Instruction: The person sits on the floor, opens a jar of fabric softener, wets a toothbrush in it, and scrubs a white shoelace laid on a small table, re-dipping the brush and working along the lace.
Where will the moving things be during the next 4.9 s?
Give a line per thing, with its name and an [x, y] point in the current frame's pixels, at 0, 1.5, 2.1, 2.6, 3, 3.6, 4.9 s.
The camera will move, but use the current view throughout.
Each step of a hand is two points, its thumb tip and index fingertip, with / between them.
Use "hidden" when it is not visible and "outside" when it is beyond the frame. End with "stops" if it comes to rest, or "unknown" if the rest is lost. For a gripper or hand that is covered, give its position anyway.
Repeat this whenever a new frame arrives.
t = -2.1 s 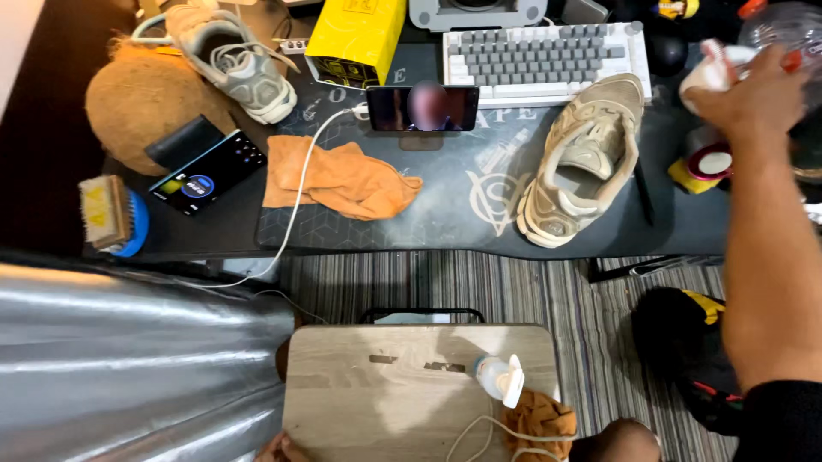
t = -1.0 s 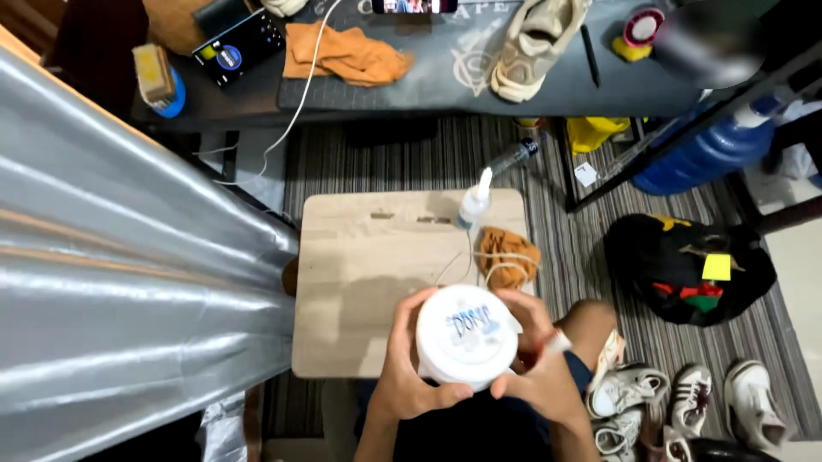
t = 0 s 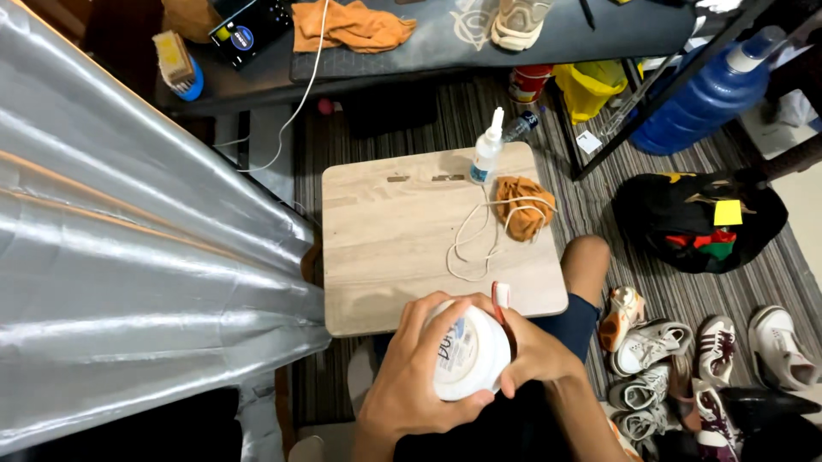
white plastic jar: [491, 352] [449, 258] [435, 265] [421, 255] [426, 252] [424, 250] [420, 262]
white jar lid with blue lettering: [460, 350] [406, 259] [401, 256] [388, 248] [391, 251] [402, 251] [395, 260]
red toothbrush: [501, 312] [505, 255] [488, 280] [460, 262] [461, 253] [471, 277] [446, 303]
left hand: [489, 395]/[469, 299] [388, 251]/[433, 229] [392, 258]/[433, 233] [378, 253]/[417, 219] [392, 256]/[413, 211] [416, 266]/[405, 209] [404, 285]/[396, 220]
right hand: [507, 390]/[450, 310] [462, 303]/[463, 222] [446, 302]/[471, 228] [483, 293]/[465, 255] [495, 286]/[471, 247] [510, 312]/[478, 273] [488, 324]/[448, 293]

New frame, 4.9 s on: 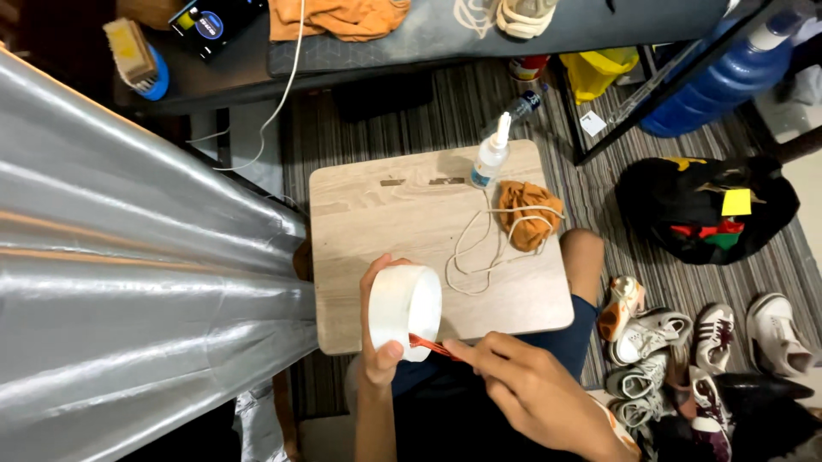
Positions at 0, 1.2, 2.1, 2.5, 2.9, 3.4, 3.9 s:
white plastic jar: [415, 312] [409, 325] [414, 323] [422, 326] [423, 327] [416, 327] [440, 314]
white jar lid with blue lettering: [387, 311] [371, 317] [369, 314] [377, 316] [379, 315] [372, 316] [396, 312]
red toothbrush: [444, 350] [447, 340] [449, 320] [445, 317] [443, 326] [470, 324] [489, 296]
left hand: [398, 346]/[387, 258] [367, 347]/[389, 264] [363, 335]/[400, 263] [375, 340]/[409, 264] [376, 340]/[412, 265] [367, 338]/[405, 266] [391, 329]/[418, 275]
right hand: [491, 374]/[447, 340] [498, 375]/[461, 337] [485, 347]/[462, 316] [487, 346]/[461, 318] [484, 356]/[459, 326] [474, 361]/[468, 317] [431, 372]/[486, 277]

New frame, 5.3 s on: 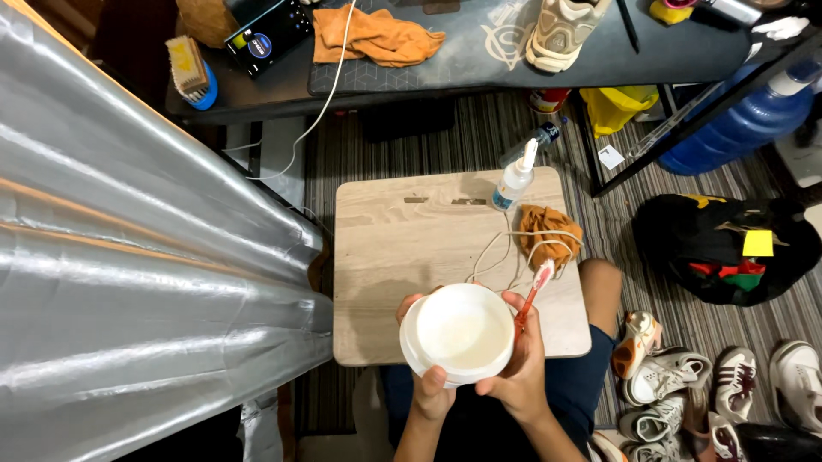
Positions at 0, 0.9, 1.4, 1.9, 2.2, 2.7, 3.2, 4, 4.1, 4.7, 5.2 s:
white plastic jar: [464, 331] [508, 351] [535, 374] [541, 376] [523, 373] [509, 363] [484, 347] [489, 342] [489, 343] [484, 344] [481, 353]
white jar lid with blue lettering: [414, 344] [488, 359] [520, 394] [523, 401] [508, 401] [488, 387] [460, 356] [464, 346] [464, 346] [459, 346] [455, 357]
red toothbrush: [529, 300] [530, 299] [551, 324] [569, 343] [546, 335] [528, 316] [496, 299] [507, 296] [503, 292] [496, 287] [484, 293]
left hand: [443, 371]/[416, 301] [527, 386]/[475, 302] [556, 415]/[502, 340] [557, 416]/[491, 339] [544, 416]/[474, 344] [516, 408]/[470, 333] [480, 370]/[442, 306] [486, 366]/[456, 295] [491, 372]/[465, 301] [501, 371]/[452, 306] [498, 393]/[434, 318]
right hand: [485, 390]/[507, 295] [527, 355]/[496, 308] [563, 373]/[515, 320] [564, 397]/[528, 330] [538, 386]/[510, 328] [527, 358]/[498, 318] [494, 337]/[468, 311] [498, 334]/[477, 307] [499, 329]/[472, 308] [493, 319]/[468, 303] [489, 327]/[457, 312]

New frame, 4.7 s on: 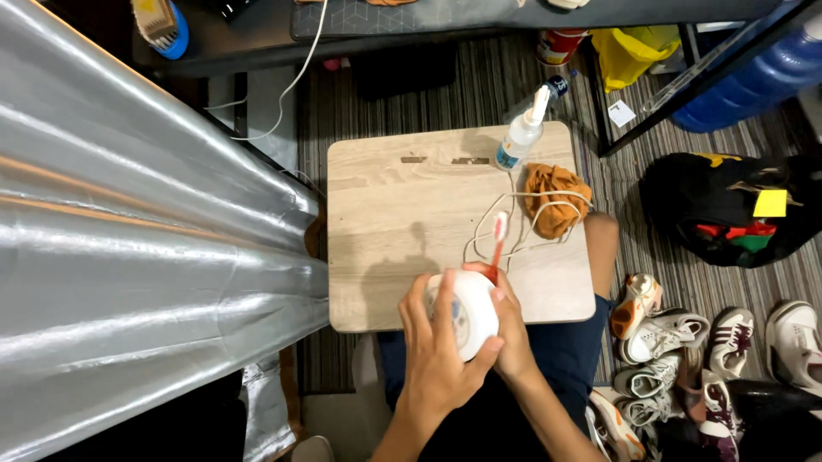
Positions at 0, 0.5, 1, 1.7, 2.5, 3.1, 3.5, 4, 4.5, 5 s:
white plastic jar: [484, 312] [481, 321] [469, 338] [465, 350] [458, 325] [445, 313] [442, 324] [441, 300] [375, 256] [361, 219]
white jar lid with blue lettering: [457, 316] [454, 327] [449, 348] [445, 362] [432, 335] [408, 330] [420, 334] [418, 306] [372, 255] [358, 218]
red toothbrush: [497, 253] [485, 260] [454, 271] [449, 282] [474, 273] [469, 264] [440, 274] [444, 253] [531, 266] [503, 268]
left hand: [502, 341]/[451, 274] [498, 363]/[431, 287] [500, 383]/[440, 302] [476, 394]/[429, 314] [464, 351]/[408, 297] [433, 353]/[386, 291] [447, 367]/[415, 292] [449, 339]/[409, 261] [399, 277]/[371, 225] [406, 241]/[378, 197]
right hand: [494, 286]/[467, 270] [489, 295]/[456, 279] [468, 301]/[435, 298] [461, 308]/[429, 309] [462, 358]/[447, 283] [468, 321]/[443, 277] [443, 328]/[426, 293] [447, 298]/[433, 270] [519, 284]/[509, 272] [503, 291]/[507, 276]

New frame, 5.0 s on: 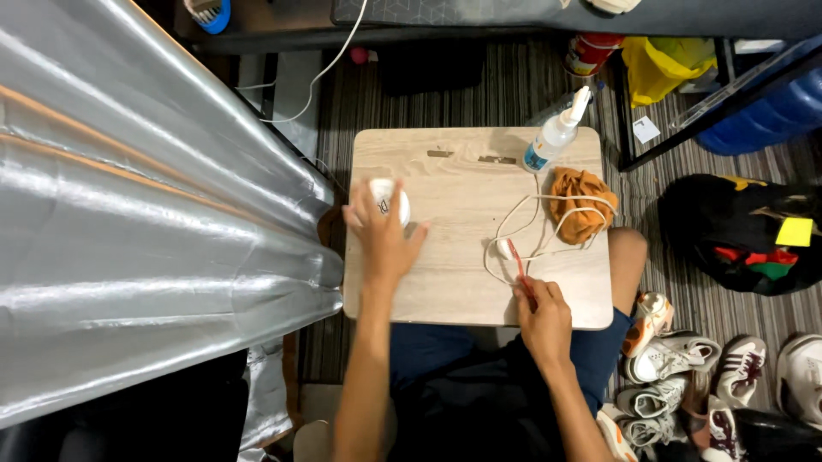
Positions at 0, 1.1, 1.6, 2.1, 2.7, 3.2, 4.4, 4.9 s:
red toothbrush: [520, 269] outside [739, 82] [593, 232] [531, 295] [552, 304] [547, 292] [540, 280]
white shoelace: [533, 222] [517, 391] [459, 291] [427, 176] [459, 227] [461, 244] [459, 229] [459, 219]
left hand: [427, 233]/[403, 185] [140, 367]/[173, 386] unknown
right hand: [518, 292]/[524, 277] [775, 411]/[774, 394] [673, 167]/[686, 148] outside [508, 334]/[506, 319] [512, 334]/[517, 323] [503, 324]/[519, 320] [500, 308]/[515, 304]

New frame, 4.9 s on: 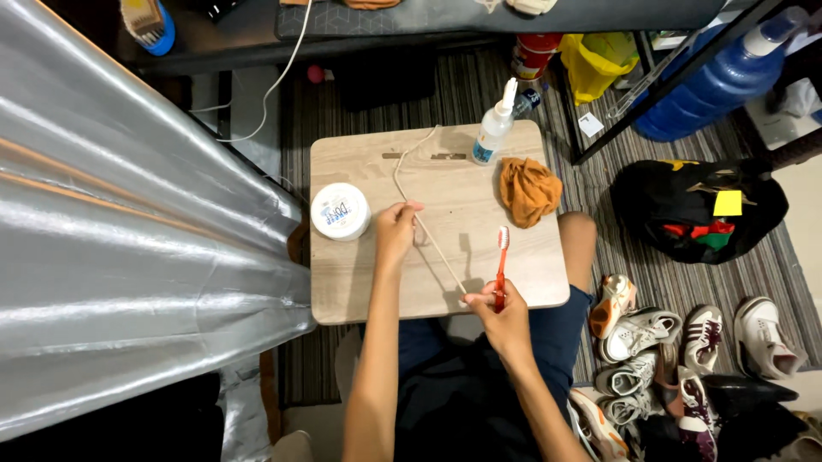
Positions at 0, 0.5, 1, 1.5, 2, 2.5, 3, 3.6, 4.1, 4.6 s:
red toothbrush: [501, 267] [488, 263] [486, 257] [484, 259] [491, 259] [491, 261] [490, 267] [488, 277] [479, 293] [477, 287]
left hand: [413, 205]/[421, 207] [441, 267]/[439, 258] [458, 286]/[451, 272] [461, 284]/[445, 264] [462, 279]/[445, 264] [461, 282]/[448, 269] [464, 283]/[448, 268] [462, 284]/[447, 266] [462, 290]/[446, 263] [464, 290]/[444, 257]
right hand: [467, 298]/[480, 293] [462, 294]/[474, 289] [465, 287]/[477, 283] [471, 282]/[480, 286] [487, 280]/[486, 285] [490, 280]/[485, 288] [497, 286]/[488, 293] [498, 296]/[494, 297] [493, 308]/[490, 303] [488, 302]/[486, 297]

